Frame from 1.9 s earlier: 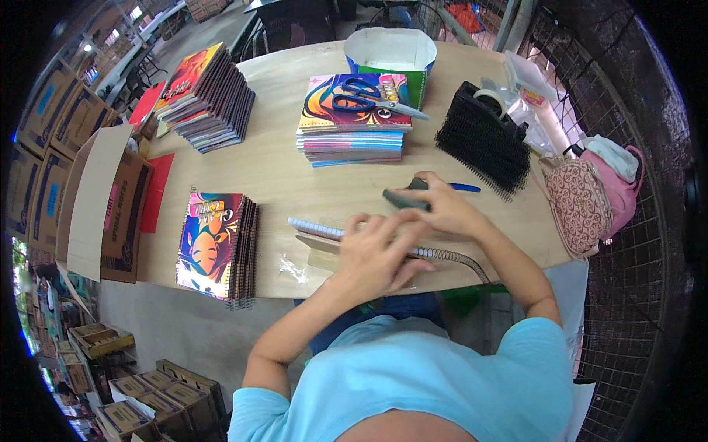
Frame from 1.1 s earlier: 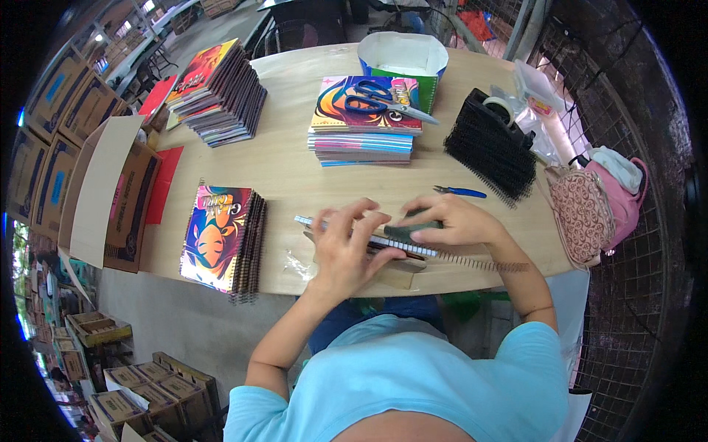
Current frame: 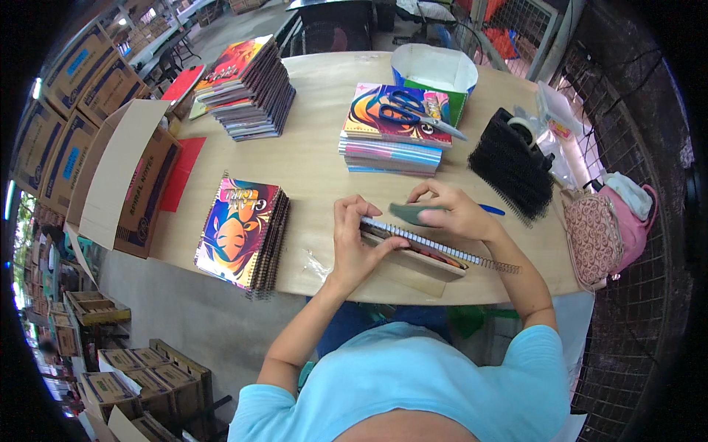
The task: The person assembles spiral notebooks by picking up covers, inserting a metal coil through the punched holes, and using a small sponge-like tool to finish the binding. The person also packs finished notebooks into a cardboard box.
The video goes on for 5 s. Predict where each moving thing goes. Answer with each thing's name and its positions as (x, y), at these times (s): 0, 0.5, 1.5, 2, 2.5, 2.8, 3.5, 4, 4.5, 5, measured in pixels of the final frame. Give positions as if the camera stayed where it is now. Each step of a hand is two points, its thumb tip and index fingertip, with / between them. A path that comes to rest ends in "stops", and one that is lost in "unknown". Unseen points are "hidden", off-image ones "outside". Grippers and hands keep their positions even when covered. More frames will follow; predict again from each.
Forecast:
dark green rubber pad: (414, 213) (406, 210) (394, 203) stops
blue-handled cutting pliers: (490, 209) (490, 209) (442, 188) (359, 223) (355, 187) (362, 178) (455, 201) (461, 214) stops
colorful Glam Girl notebook: (412, 246) (412, 243) (413, 243) (411, 243) (416, 242) (415, 242) (428, 247) (240, 221) (233, 231) (233, 231)
colorful Glam Girl notebook: (397, 114) (397, 114) (397, 114) (397, 114) (397, 114) (397, 114) (397, 114) (397, 114) (397, 114) (355, 95)
black spiral coil: (445, 249) (428, 242) (422, 240) (423, 241) (425, 241) (426, 242) (437, 250) (204, 197) (208, 216) (208, 216)
brown slotted notebook stand: (412, 270) (412, 270) (412, 270) (412, 270) (412, 270) (412, 270) (412, 270) (385, 267) (376, 259) (376, 259)
left hand: (407, 241)/(375, 213) (362, 225)/(352, 203) (369, 227)/(364, 218) (371, 225)/(365, 219) (372, 223)/(366, 218) (373, 223)/(367, 218) (406, 238)/(417, 217) (196, 204)/(195, 204) (318, 144)/(304, 125) (290, 81)/(289, 80)
right hand: (432, 219)/(411, 214) (409, 208)/(395, 208) (441, 198)/(442, 170) (381, 220)/(386, 206) (379, 214)/(366, 203) (382, 213)/(372, 203) (451, 205)/(456, 194) (432, 264)/(434, 235) (443, 154)/(444, 133) (437, 126)/(437, 109)

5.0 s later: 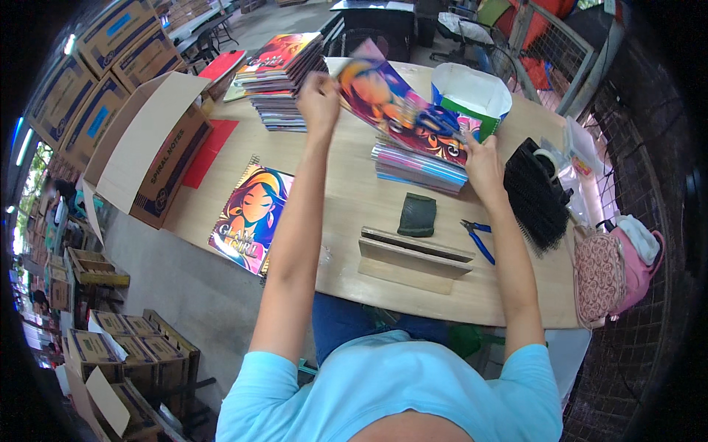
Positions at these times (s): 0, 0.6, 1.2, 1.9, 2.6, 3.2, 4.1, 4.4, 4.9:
colorful Glam Girl notebook: (398, 105) (384, 174) (386, 224) (410, 248) (393, 244) (393, 243) (389, 251) (392, 246) (390, 245)
black spiral coil: hidden hidden hidden hidden hidden hidden (475, 282) (485, 271) (506, 281)
left hand: (338, 81)/(337, 80) (334, 197)/(324, 171) (353, 234)/(348, 212) (378, 258)/(323, 216) (456, 262)/(465, 251) (456, 265)/(460, 260) (450, 280)/(453, 275) (457, 269)/(458, 264) (454, 272)/(458, 263)
right hand: (470, 148)/(472, 131) (430, 195)/(433, 172) (432, 236)/(432, 224) (528, 189)/(531, 182) (524, 190)/(528, 182) (540, 175)/(540, 167) (474, 283)/(474, 278) (472, 277)/(475, 262) (463, 277)/(466, 263)

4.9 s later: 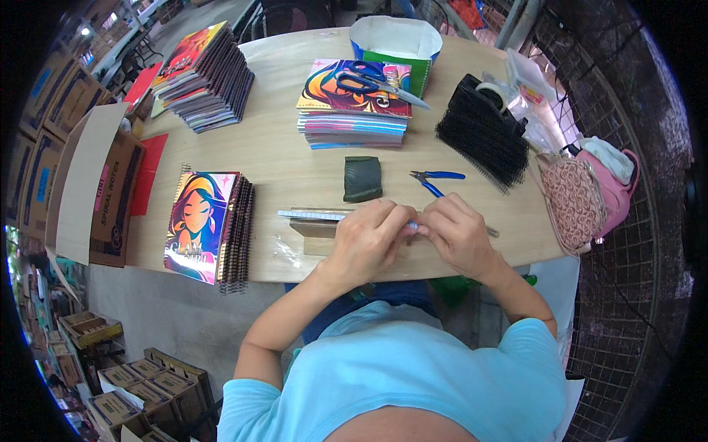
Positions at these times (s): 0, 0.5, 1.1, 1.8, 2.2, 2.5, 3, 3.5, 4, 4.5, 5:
dark green rubber pad: (363, 179) (357, 179) (424, 202) (413, 219) (427, 202) (412, 211) (405, 185) (390, 166) (366, 176) (329, 175) (330, 180)
colorful Glam Girl notebook: (335, 219) (343, 221) (355, 220) (366, 229) (365, 228) (364, 228) (373, 209) (371, 209) (370, 208) (365, 207) (363, 210)
black spiral coil: (470, 228) (446, 242) (449, 230) (439, 245) (434, 237) (431, 235) (423, 211) (405, 209) (392, 206) (382, 203) (384, 204)
left hand: (410, 231)/(411, 221) (423, 245)/(417, 232) (391, 231)/(386, 220) (396, 237)/(391, 206) (398, 236)/(388, 202) (374, 229)/(342, 202) (383, 211)/(344, 193) (348, 199)/(322, 180) (330, 198)/(311, 182) (326, 199)/(300, 172) (333, 200)/(328, 181)
right hand: (421, 233)/(421, 218) (364, 199)/(346, 180) (434, 203)/(416, 194) (430, 231)/(404, 220) (449, 207)/(418, 208) (413, 216)/(397, 208) (419, 187)/(405, 183) (396, 176)/(379, 178) (370, 181)/(357, 180) (346, 169)/(340, 172) (420, 187)/(425, 159)

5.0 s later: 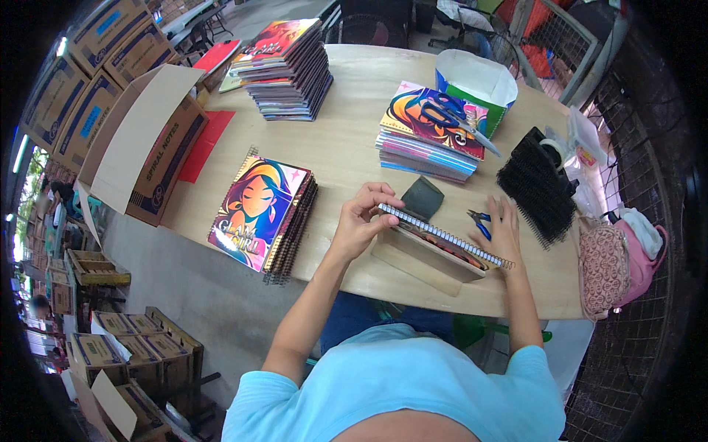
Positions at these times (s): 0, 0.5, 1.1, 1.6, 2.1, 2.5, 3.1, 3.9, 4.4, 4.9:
blue-handled cutting pliers: (481, 222) (422, 183) (418, 201) (475, 225) (479, 218) stops
colorful Glam Girl notebook: (436, 238) (435, 239) (435, 237) (269, 211) (254, 209) stops
colorful Glam Girl notebook: (435, 119) (435, 119) (435, 119) (435, 119) (435, 119) (429, 112) (440, 116) (384, 207) (394, 221) (393, 221)
black spiral coil: (446, 235) (446, 239) (445, 233) (288, 214) (289, 229) hidden hidden (286, 221) stops
left hand: (398, 221)/(398, 201) (396, 217)/(394, 209) (397, 210)/(395, 206) (299, 105)/(296, 108) (318, 156)/(315, 144) (389, 111)/(372, 112) (432, 81)/(445, 43) (354, 202)/(350, 191) (364, 206)/(355, 187) (370, 214)/(364, 200)
right hand: (472, 226)/(483, 200) (426, 196)/(411, 176) (431, 202)/(427, 192) (474, 241)/(480, 214) (458, 254)/(459, 222) (469, 135)/(467, 117) (461, 121)/(464, 91) (437, 230)/(435, 212) (451, 244)/(444, 224) (455, 247)/(449, 228)

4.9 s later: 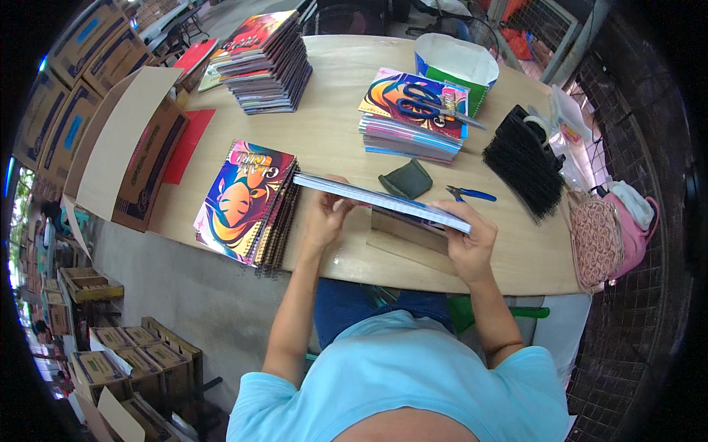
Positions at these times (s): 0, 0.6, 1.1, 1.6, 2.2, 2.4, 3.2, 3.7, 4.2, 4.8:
dark green rubber pad: (406, 179) (406, 179) (406, 179) (406, 179) (406, 179) (406, 179) (406, 179) (406, 179) (404, 179) (472, 217)
colorful Glam Girl notebook: (382, 203) (390, 216) (412, 216) (389, 214) (377, 212) (375, 213) (378, 212) (378, 215) (378, 216) (400, 223)
black spiral coil: hidden hidden hidden (488, 185) (491, 184) (496, 211) (477, 224) (497, 231) (471, 241) (476, 240)
left hand: (358, 199)/(350, 185) (358, 221)/(322, 189) (432, 238)/(418, 182) (460, 212)/(475, 159) (446, 225)/(451, 208) (445, 223)/(445, 214) (446, 226)/(445, 218) (443, 235)/(447, 215) (453, 243)/(447, 227) (425, 236)/(422, 202)
right hand: (446, 224)/(439, 205) (497, 180)/(499, 172) (502, 179)/(506, 172) (492, 183)/(499, 176) (478, 181)/(476, 170) (477, 207)/(472, 195) (462, 232)/(458, 217) (453, 229)/(450, 208) (405, 194)/(405, 173) (462, 222)/(440, 214)

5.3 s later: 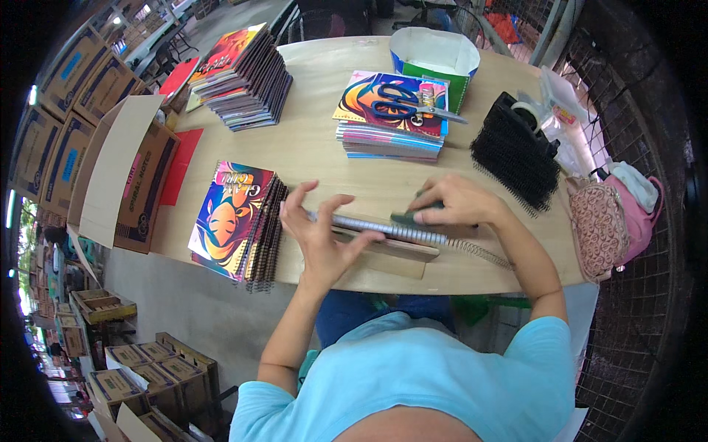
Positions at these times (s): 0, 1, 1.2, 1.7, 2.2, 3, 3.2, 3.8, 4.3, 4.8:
dark green rubber pad: (420, 214) (419, 202) (414, 195) (379, 201) (361, 194) stops
blue-handled cutting pliers: (459, 196) (459, 196) (459, 196) (459, 196) (445, 188) (338, 161) (360, 203) (392, 204) (428, 205) (428, 205)
colorful Glam Girl notebook: (374, 230) (409, 230) (410, 230) (403, 227) (405, 228) (403, 225) (406, 225) (401, 213) (240, 220) (225, 224)
black spiral coil: (445, 240) (444, 230) (440, 228) (417, 226) (413, 222) (411, 222) (416, 221) (404, 190) (208, 199) (198, 213)
brown slotted notebook stand: (385, 255) (385, 255) (385, 255) (385, 255) (385, 255) (385, 255) (385, 255) (385, 255) (391, 245) (390, 233)
left hand: (378, 231)/(347, 200) (400, 228)/(366, 195) (399, 226)/(362, 183) (355, 215)/(336, 189) (359, 219)/(344, 195) (359, 214)/(348, 205) (361, 213)/(351, 205) (346, 207)/(365, 181) (197, 218)/(197, 214) (342, 104)/(322, 104)
right hand: (428, 214)/(417, 206) (413, 202)/(401, 196) (409, 197)/(393, 196) (387, 195)/(385, 188) (430, 194)/(431, 172) (365, 192)/(353, 184) (377, 213)/(387, 201) (457, 200)/(460, 178) (434, 254)/(434, 223) (445, 109)/(449, 95)

